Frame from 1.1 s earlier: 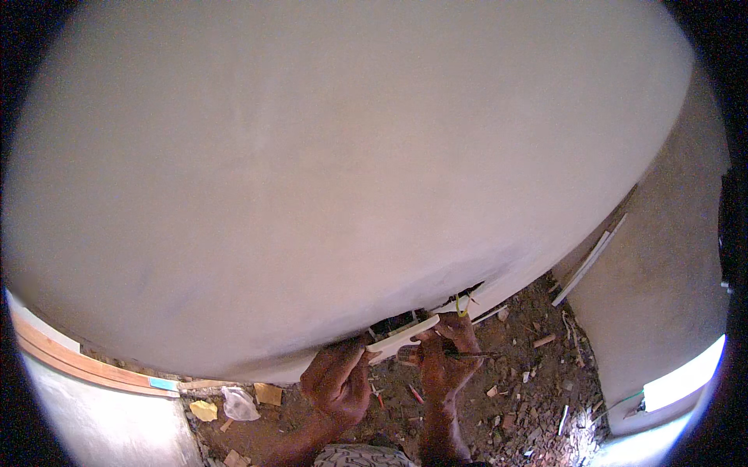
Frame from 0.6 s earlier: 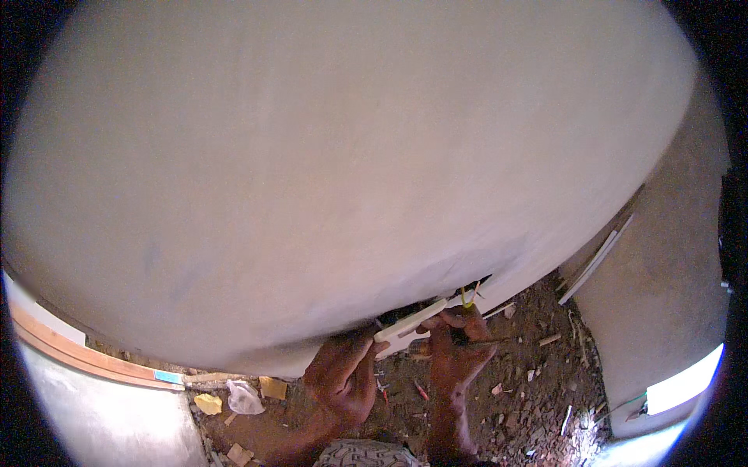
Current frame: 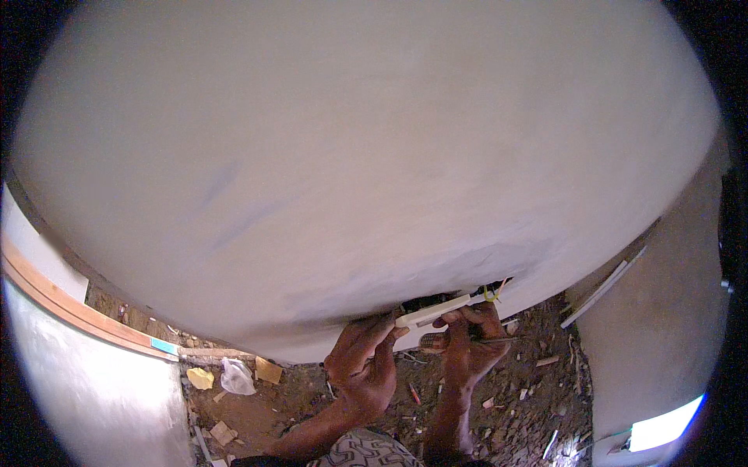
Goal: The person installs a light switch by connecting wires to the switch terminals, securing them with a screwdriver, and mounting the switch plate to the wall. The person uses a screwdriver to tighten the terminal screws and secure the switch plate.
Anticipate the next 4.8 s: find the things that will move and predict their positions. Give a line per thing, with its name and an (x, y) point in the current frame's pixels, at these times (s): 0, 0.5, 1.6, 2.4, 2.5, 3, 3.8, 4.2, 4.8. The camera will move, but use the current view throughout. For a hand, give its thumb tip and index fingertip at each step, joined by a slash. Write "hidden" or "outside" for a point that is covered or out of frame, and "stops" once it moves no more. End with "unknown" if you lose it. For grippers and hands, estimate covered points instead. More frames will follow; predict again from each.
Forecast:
white light switch plate: (432, 313) (429, 304) (416, 275) (415, 280) (415, 279) (414, 277) (430, 282) (432, 283) (436, 276)
screwdriver with orange handle: (471, 341) (479, 334) (467, 299) (471, 296) (472, 296) (471, 292) (404, 441) (426, 415) (440, 373)
left hand: (391, 329)/(393, 316) (384, 322)/(381, 315) (386, 293)/(377, 281) (387, 296)/(375, 285) (387, 298)/(373, 287) (388, 292)/(373, 282) (399, 293)/(398, 290) (400, 295)/(399, 291) (403, 294)/(402, 285)
right hand: (450, 313)/(457, 313) (452, 306)/(458, 307) (442, 272)/(444, 281) (443, 275)/(449, 284) (444, 275)/(449, 285) (441, 269)/(447, 279) (395, 417)/(393, 425) (403, 432)/(414, 410) (438, 387)/(441, 348)

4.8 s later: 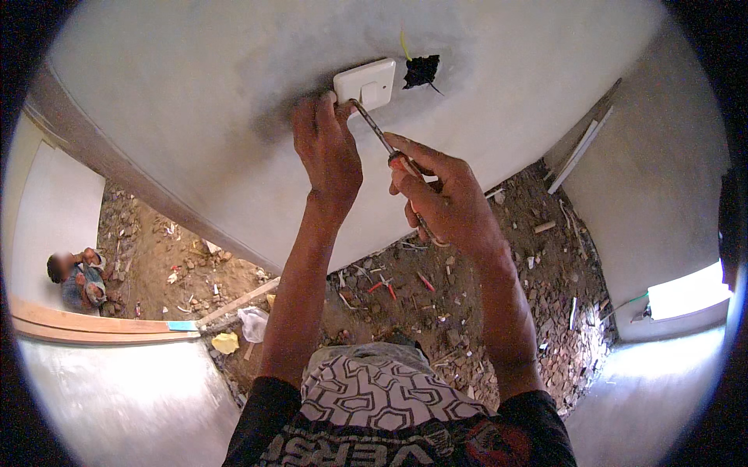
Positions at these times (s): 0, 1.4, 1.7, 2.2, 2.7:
screwdriver with orange handle: (399, 162) (394, 161) (392, 150) (426, 151) (375, 126)
right hand: (400, 172)/(392, 141) (396, 171)/(402, 160) (396, 176)/(405, 151) (428, 175)/(431, 144) (341, 126)/(393, 80)

